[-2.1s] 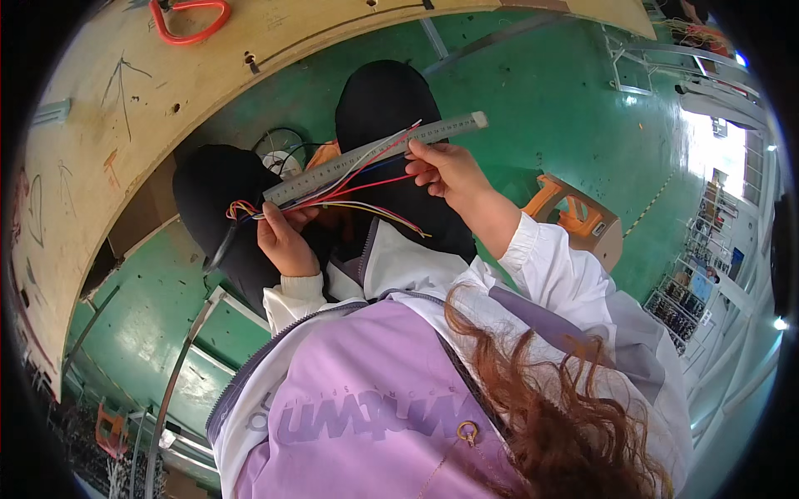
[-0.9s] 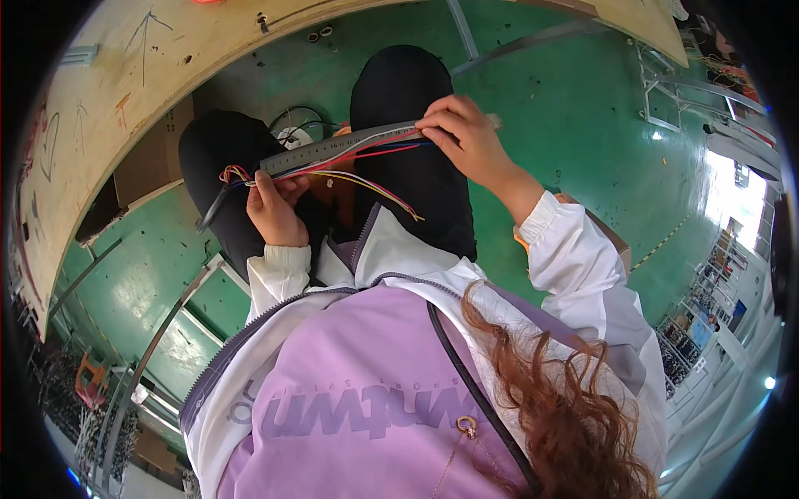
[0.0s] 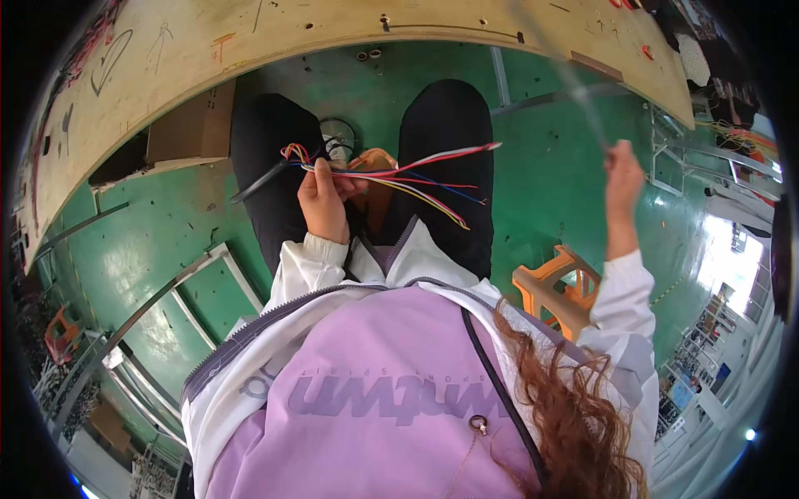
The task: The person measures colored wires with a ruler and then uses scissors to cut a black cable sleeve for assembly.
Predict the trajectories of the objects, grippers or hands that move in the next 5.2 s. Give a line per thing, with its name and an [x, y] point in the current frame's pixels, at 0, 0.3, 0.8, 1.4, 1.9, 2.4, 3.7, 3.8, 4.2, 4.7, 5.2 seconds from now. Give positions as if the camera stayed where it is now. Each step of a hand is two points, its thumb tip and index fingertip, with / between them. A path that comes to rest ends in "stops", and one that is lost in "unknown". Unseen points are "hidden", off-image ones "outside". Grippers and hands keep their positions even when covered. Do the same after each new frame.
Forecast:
steel ruler: [568, 75] [598, 24] [553, 12] [553, 12] [553, 12] [553, 12] [553, 12] [553, 12] outside [281, 155] [278, 172]
black-sleeved cable with colored wires: [332, 172] [331, 180] [324, 199] [312, 194] [314, 195] [309, 198] [247, 198] [233, 200] [217, 169] [205, 179] [208, 176]
left hand: [319, 161]/[340, 173] [319, 168]/[339, 177] [314, 189]/[337, 197] [317, 191]/[341, 195] [318, 198]/[338, 209] [314, 196]/[333, 202] [223, 184]/[235, 188] [216, 188]/[228, 194] [198, 161]/[211, 162] [189, 171]/[201, 171] [192, 168]/[203, 165]
right hand: [617, 139]/[604, 148] [640, 59]/[642, 67] [397, 151]/[397, 132] [339, 209]/[336, 202] [342, 213]/[341, 204] [359, 227]/[344, 209] [490, 122]/[473, 104] [570, 44]/[566, 31] [594, 32]/[591, 21] [415, 180]/[407, 169] [359, 180]/[352, 177]

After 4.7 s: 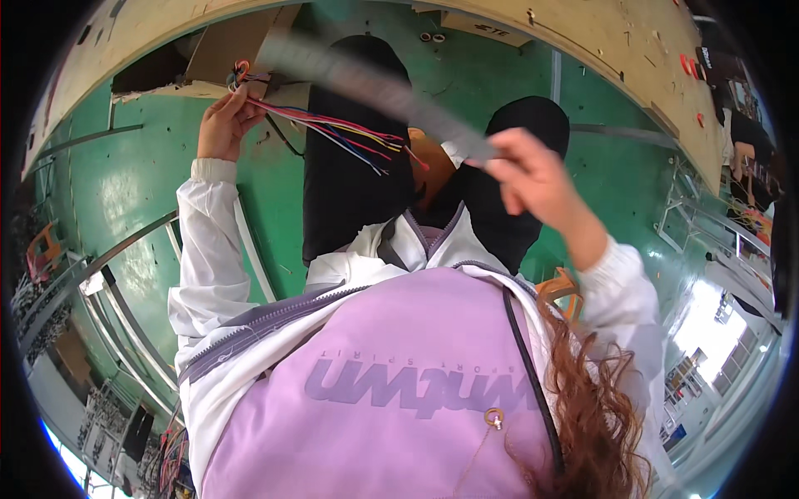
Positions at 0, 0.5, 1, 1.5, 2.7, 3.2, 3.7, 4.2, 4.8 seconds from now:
steel ruler: [381, 94] [349, 114] [345, 110] [344, 108] hidden [356, 115] [356, 109] stops
right hand: [495, 165]/[489, 152] [425, 149]/[417, 144] [413, 136]/[410, 134] [407, 139]/[403, 137] [399, 164]/[404, 156] [388, 161]/[398, 161] [409, 140]/[414, 141] [406, 148]/[409, 145] [413, 140]/[421, 140]

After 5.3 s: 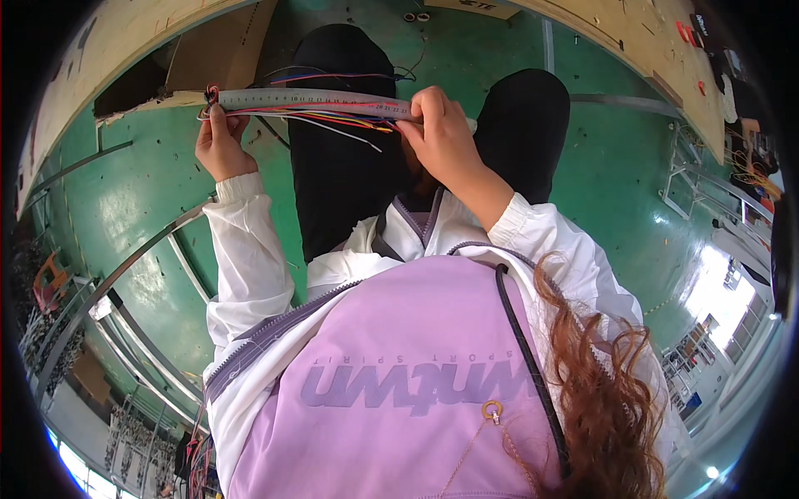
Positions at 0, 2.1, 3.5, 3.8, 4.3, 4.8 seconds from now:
right hand: [405, 126]/[419, 112] [383, 165]/[398, 152] [403, 155]/[406, 118] [401, 128]/[397, 122] [368, 138]/[376, 132] [376, 136]/[381, 129]

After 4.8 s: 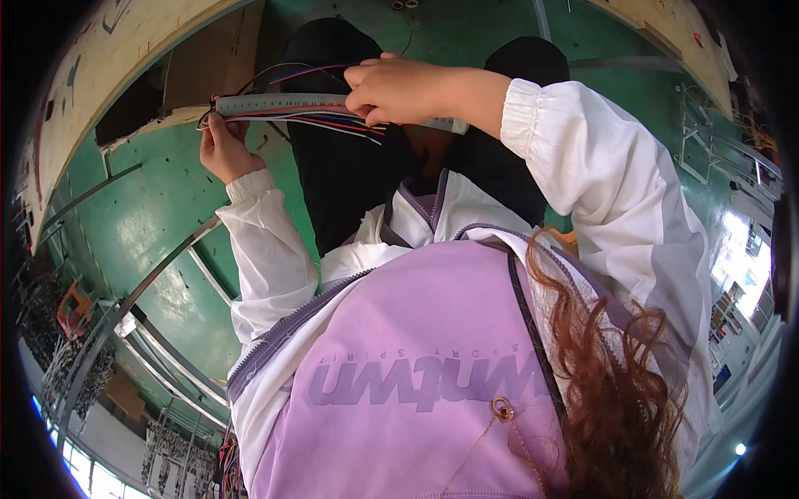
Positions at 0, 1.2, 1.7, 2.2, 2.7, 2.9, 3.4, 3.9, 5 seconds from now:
steel ruler: [335, 105] [334, 106] [336, 102] outside outside stops
black-sleeved cable with colored wires: [240, 119] [237, 121] [250, 117] [264, 129] [303, 158] [298, 163] [300, 168] [329, 166] [247, 194]
left hand: [211, 116]/[221, 111] [212, 116]/[225, 119] [227, 113]/[239, 109] [247, 121]/[266, 122] [291, 149]/[311, 157] [291, 158]/[311, 175] [287, 176]/[306, 211] [326, 185]/[342, 205] [236, 215]/[263, 216]
right hand: [374, 122]/[377, 115] [389, 126]/[380, 99] [416, 117]/[402, 93] [602, 35]/outside outside [301, 153]/[250, 153] [304, 164]/[295, 157] [335, 171]/[330, 158] [268, 184]/[269, 160]

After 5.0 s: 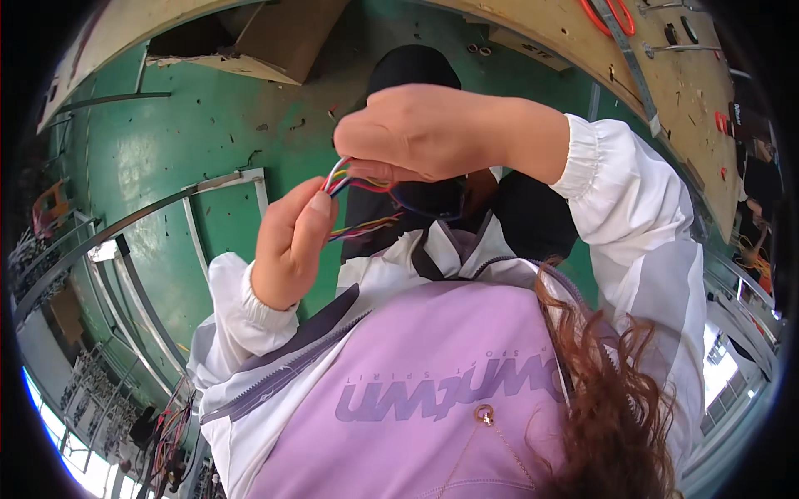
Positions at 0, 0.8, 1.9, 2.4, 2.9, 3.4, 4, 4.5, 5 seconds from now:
black-sleeved cable with colored wires: [337, 182] [358, 169] [355, 115] [431, 159] [430, 114] [422, 85] [430, 87] [427, 118] [424, 144]
left hand: [320, 198]/[339, 209] [346, 173]/[327, 205] [349, 121]/[330, 153] [434, 172]/[427, 200] [429, 124]/[414, 150] [391, 4]/[375, 30] [393, 11]/[378, 29] [402, 35]/[381, 55] [402, 66]/[384, 85]
right hand: [365, 183]/[375, 161] [330, 156]/[375, 145] [399, 63]/[401, 72] [438, 138]/[434, 156] [499, 146]/[482, 150] [495, 169]/[467, 197] [517, 208]/[515, 156] [506, 181]/[485, 191] [476, 205]/[487, 214]

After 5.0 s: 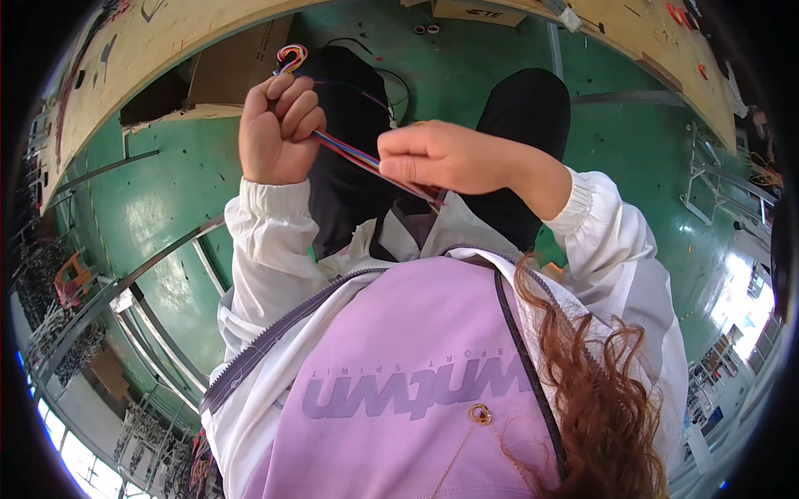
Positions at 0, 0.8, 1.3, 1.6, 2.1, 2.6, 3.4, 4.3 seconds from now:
black-sleeved cable with colored wires: [315, 133] [330, 132] [330, 132] [327, 131] [319, 137] [304, 133] [321, 144] [389, 147]
left hand: [283, 76]/[270, 98] [296, 83]/[287, 101] [298, 89]/[288, 108] [289, 93]/[284, 109] [283, 98]/[280, 112] [299, 141]/[302, 168] [324, 152]/[328, 176] [403, 166]/[393, 184]
right hand: [380, 172]/[404, 178] [400, 190]/[428, 196] [417, 166]/[426, 174] [411, 164]/[419, 180] [409, 170]/[418, 182] [323, 121]/[311, 145] [306, 119]/[307, 141] [360, 120]/[373, 142]

